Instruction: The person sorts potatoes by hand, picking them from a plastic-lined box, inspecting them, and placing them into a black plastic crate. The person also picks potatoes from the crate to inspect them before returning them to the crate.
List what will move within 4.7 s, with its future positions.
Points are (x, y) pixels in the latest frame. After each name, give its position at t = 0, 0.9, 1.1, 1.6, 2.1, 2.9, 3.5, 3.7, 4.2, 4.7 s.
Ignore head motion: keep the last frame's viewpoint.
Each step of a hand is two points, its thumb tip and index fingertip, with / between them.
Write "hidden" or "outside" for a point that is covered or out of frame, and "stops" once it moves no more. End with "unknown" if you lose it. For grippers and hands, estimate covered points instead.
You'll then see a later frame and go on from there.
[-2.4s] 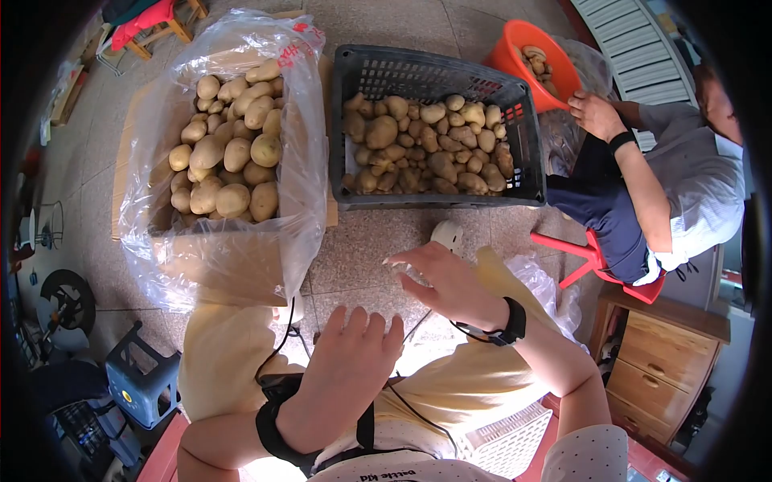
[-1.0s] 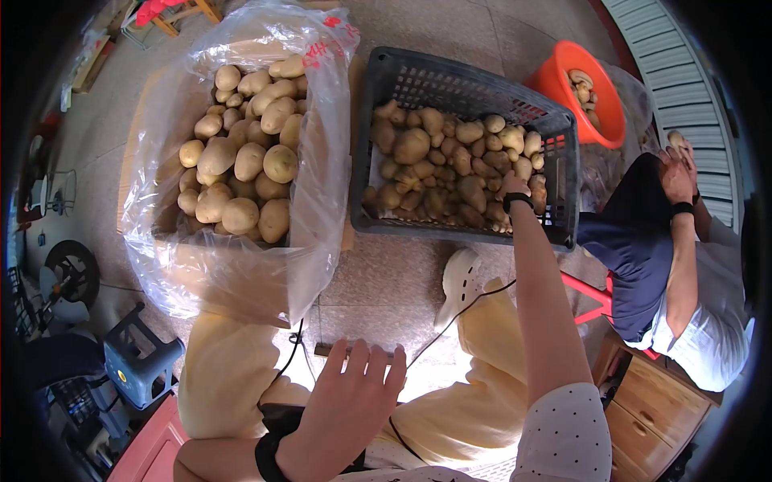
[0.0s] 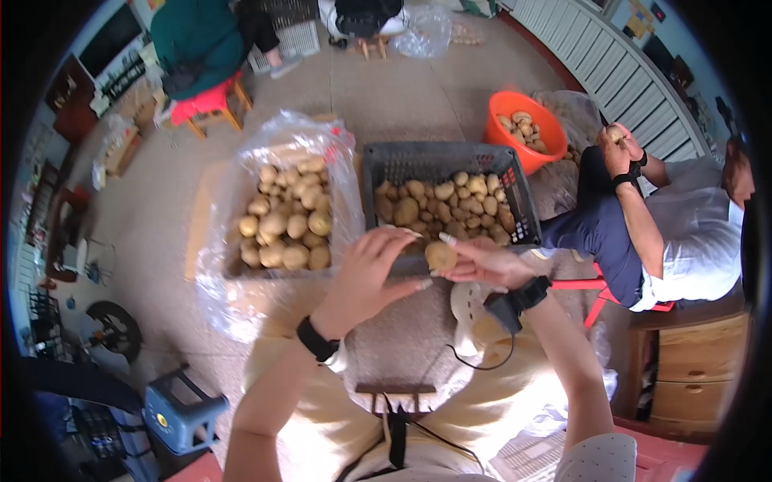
small round potato: (440, 255) (421, 261) (406, 252) (396, 261) (405, 261) (419, 251) (409, 263) (405, 264) (309, 236) (294, 251)
left hand: (417, 279)/(411, 239) (425, 281)/(418, 240) (412, 265)/(398, 228) (392, 242)/(396, 256) (396, 241)/(414, 266) (395, 250)/(398, 287) (412, 286)/(406, 243) (412, 283)/(401, 246) (324, 241)/(302, 237) (285, 254)/(258, 240)
right hand: (451, 238)/(440, 255) (437, 248)/(414, 264) (447, 241)/(416, 268) (423, 271)/(416, 245) (409, 282)/(403, 258) (418, 267)/(409, 256) (422, 259)/(403, 270) (418, 258)/(396, 277) (432, 258)/(405, 271) (434, 259)/(408, 269)

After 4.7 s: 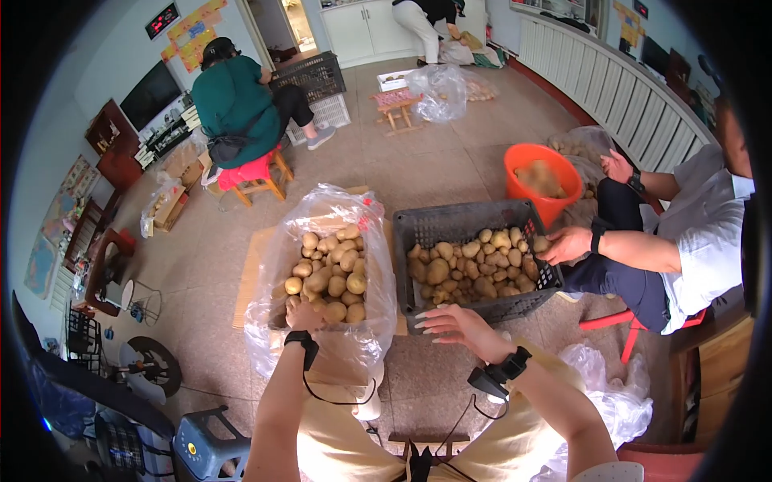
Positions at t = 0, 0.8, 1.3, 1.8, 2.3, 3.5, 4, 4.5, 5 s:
small round potato: (333, 305) (316, 323) stops
left hand: (325, 309)/(302, 297) (391, 306)/(386, 280) (406, 306)/(405, 283) (405, 311)/(405, 282) (401, 313)/(403, 284) (419, 327)/(426, 297) (413, 320)/(420, 292) stops
right hand: (445, 305)/(426, 316) (455, 308)/(443, 305) (448, 304)/(438, 296) (451, 312)/(442, 301) (449, 313)/(439, 300) (499, 259)/(510, 251) (492, 265)/(510, 246) (497, 264)/(511, 255) (482, 248)/(500, 246)

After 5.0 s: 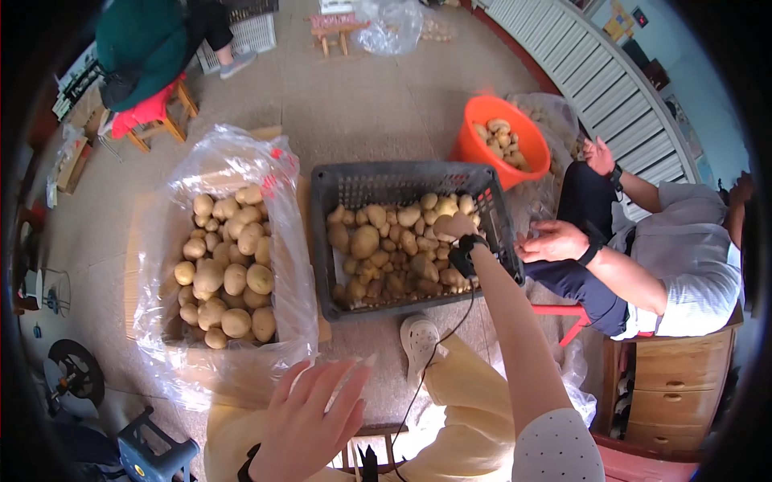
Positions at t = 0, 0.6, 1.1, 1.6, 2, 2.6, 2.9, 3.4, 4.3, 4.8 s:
large oval potato: (444, 228) (428, 277) (397, 365) (391, 366) (390, 363) (387, 363) (387, 364) (389, 362) (392, 386) (385, 394)
left hand: (356, 405)/(361, 369) outside unknown
right hand: (430, 225)/(451, 222) (411, 378)/(409, 345) (391, 379)/(390, 352) (381, 380)/(386, 352) (382, 376)/(385, 348) (379, 379)/(382, 350) (378, 378)/(381, 351) (382, 375)/(384, 348) (399, 360)/(372, 349) (395, 398)/(374, 386)

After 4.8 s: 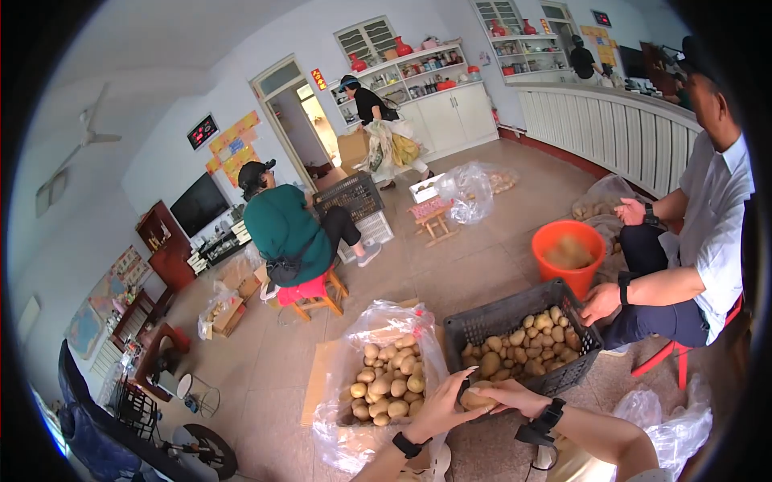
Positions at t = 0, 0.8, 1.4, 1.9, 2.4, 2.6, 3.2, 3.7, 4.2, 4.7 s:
large oval potato: (478, 396) (482, 407) (460, 396) (466, 398) (470, 398) (470, 398) (485, 384) (482, 389) (476, 394) (473, 400)
left hand: (481, 408)/(470, 368) (492, 420)/(480, 393) (455, 379)/(468, 390) (459, 382)/(477, 387) (463, 384)/(478, 389) (464, 384)/(477, 388) (462, 392)/(460, 392) (482, 410)/(472, 372) (481, 409)/(471, 378) (480, 413)/(465, 390)
right hand: (478, 389)/(475, 399) (475, 406)/(484, 417) (480, 395)/(477, 377) (472, 418)/(470, 378) (466, 420)/(471, 380) (467, 419)/(470, 380) (485, 373)/(479, 381) (491, 369)/(474, 396) (487, 372)/(464, 404) (483, 381)/(474, 390)

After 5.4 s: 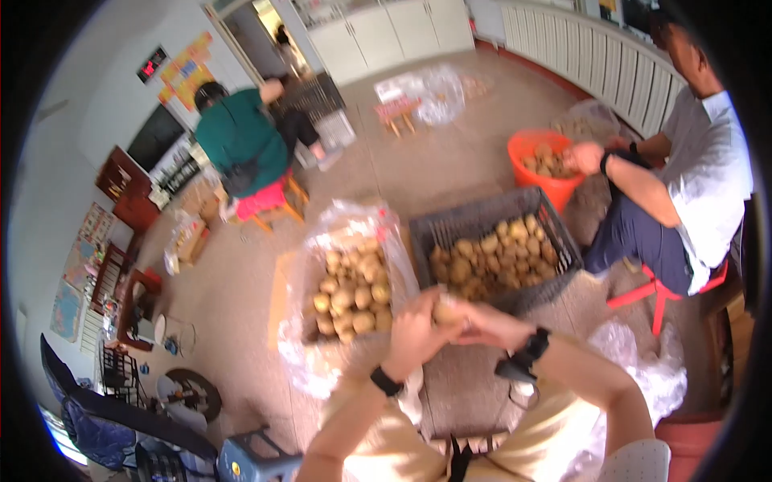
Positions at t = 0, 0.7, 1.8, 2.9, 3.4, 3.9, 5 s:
large oval potato: (448, 311) (448, 319) (331, 308) (355, 302) stops
left hand: (463, 324)/(441, 290) (462, 330)/(438, 305) (344, 301)/(334, 305) (431, 359)/(420, 359) (432, 345)/(432, 327) (424, 341)/(422, 325) (429, 329)/(424, 316)
right hand: (452, 299)/(439, 313) (466, 301)/(448, 330) (463, 306)/(454, 311) (468, 329)/(479, 359) (464, 292)/(465, 306) (514, 237)/(519, 238) (498, 230)/(498, 219)

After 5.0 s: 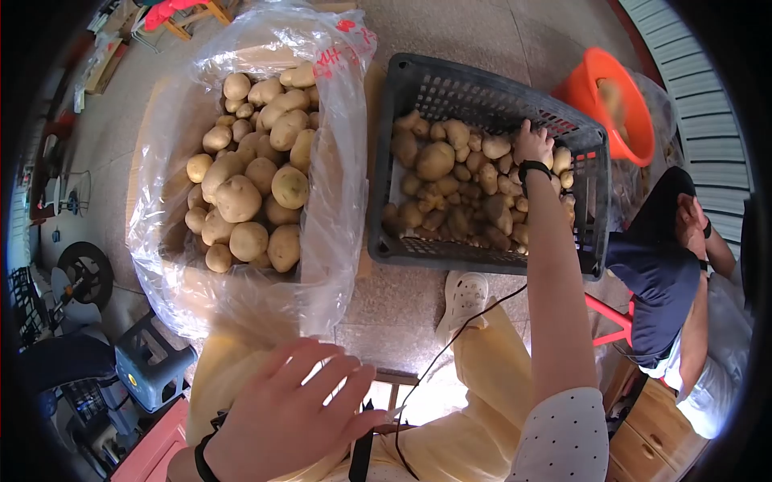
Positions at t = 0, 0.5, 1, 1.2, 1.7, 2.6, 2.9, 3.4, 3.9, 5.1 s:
yellowish oval potato: hidden hidden (522, 259) (483, 356) (430, 470) (390, 448) (407, 456) (415, 445) (381, 443) (454, 420)
left hand: (372, 414)/(368, 371) (384, 396)/(384, 343) (378, 417)/(387, 375) (392, 455)/(403, 432) outside (401, 456)/(386, 438) (408, 465)/(393, 445) (415, 453)/(422, 431) (386, 453)/(389, 392) (421, 453)/(452, 414)
right hand: (519, 138)/(526, 124) (505, 138)/(534, 121) (557, 256)/(510, 255) (520, 361)/(472, 331) (475, 432)/(413, 408) (446, 437)/(412, 394) (423, 455)/(385, 412) (465, 424)/(389, 413) (471, 447)/(482, 395) (504, 394)/(415, 390)

